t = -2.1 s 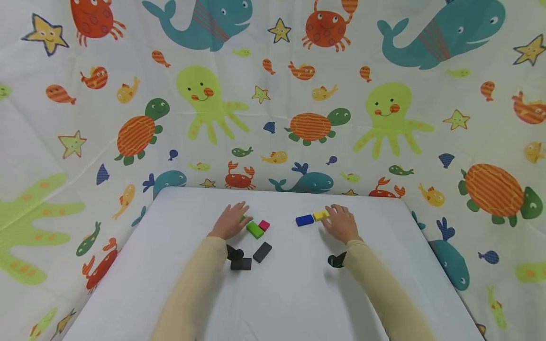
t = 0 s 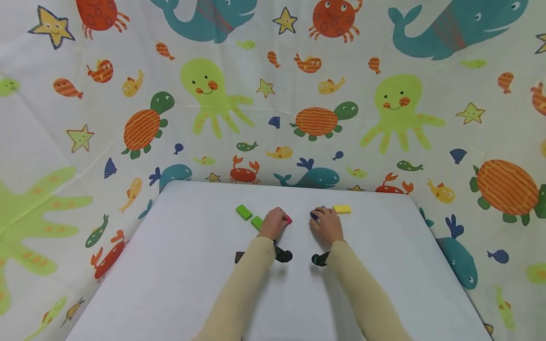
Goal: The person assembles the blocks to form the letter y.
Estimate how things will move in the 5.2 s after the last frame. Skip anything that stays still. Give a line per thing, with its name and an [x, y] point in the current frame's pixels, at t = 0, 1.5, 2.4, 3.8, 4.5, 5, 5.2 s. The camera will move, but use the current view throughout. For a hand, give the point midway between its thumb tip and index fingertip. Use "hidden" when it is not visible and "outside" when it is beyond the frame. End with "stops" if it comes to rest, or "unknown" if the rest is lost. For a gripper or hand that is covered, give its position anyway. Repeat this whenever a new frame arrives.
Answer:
small red cube: [288, 220] [301, 220] stops
left hand: [282, 223] [296, 222] stops

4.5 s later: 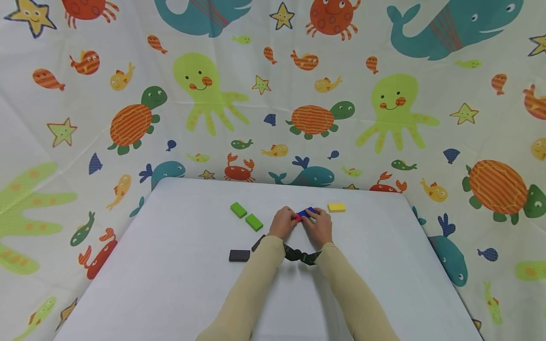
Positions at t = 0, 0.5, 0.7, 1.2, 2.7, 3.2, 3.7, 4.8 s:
yellow block: [336, 207] [336, 207] [336, 207] [336, 207] [332, 206] [327, 207] [323, 207] [320, 207]
right hand: [300, 214] [300, 214] [300, 214] [301, 212] [327, 205] [322, 207] [318, 208] [315, 207]

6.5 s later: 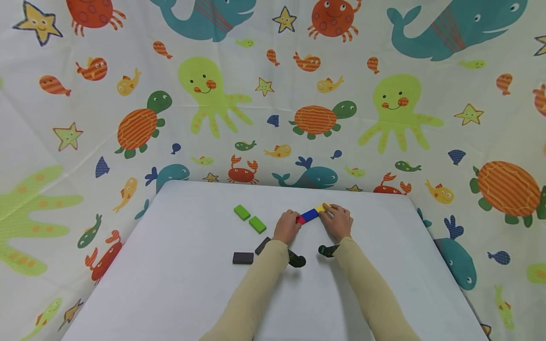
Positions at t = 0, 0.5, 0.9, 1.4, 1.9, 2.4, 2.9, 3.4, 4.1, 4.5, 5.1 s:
green block: [258, 224] [258, 224] [258, 224] [258, 224] [257, 224] [258, 225] [262, 222] [273, 219] [281, 214] [283, 213] [289, 211]
left hand: [296, 221] [296, 221] [297, 217] [261, 223] [255, 228] [255, 229] [259, 225] [271, 221] [279, 216] [279, 216] [285, 214]
right hand: [318, 209] [318, 209] [322, 208] [312, 214] [302, 217] stops

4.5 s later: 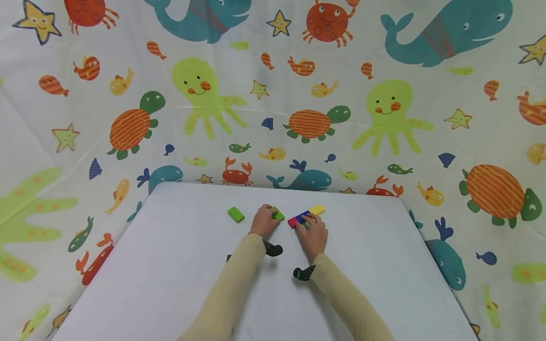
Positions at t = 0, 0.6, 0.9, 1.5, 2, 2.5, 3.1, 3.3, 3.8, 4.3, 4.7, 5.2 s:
green block: [277, 215] [283, 213] stops
left hand: [274, 217] [280, 215] [281, 217] [283, 217] [283, 216] [283, 215] [282, 214] [282, 213] [282, 213] [281, 214] [260, 205] [223, 215]

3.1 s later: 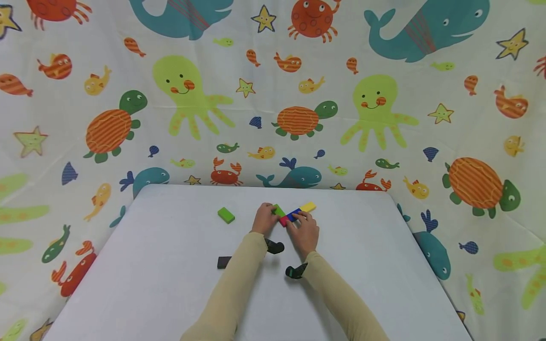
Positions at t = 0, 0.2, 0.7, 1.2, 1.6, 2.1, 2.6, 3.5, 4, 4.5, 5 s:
green block: [226, 215] [226, 215] [226, 215] [226, 215] [226, 215] [226, 215] [225, 216] [229, 214] [236, 210] [242, 207] [246, 208]
left hand: [273, 213] [273, 212] [272, 212] [272, 213] [250, 205] [212, 216] [215, 220] [223, 216] [229, 211] [236, 210] [240, 210]

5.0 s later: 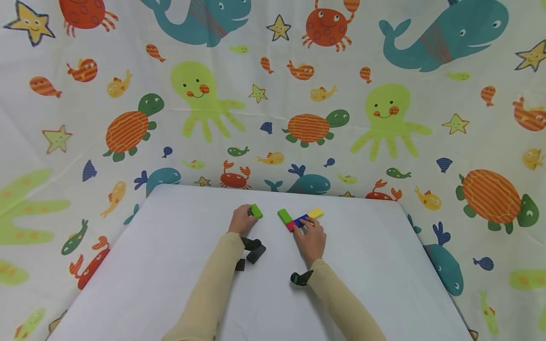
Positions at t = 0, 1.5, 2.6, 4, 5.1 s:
green block: [255, 211] [272, 207] [278, 207] stops
left hand: [250, 213] [264, 208] [271, 208] [269, 209] [253, 256]

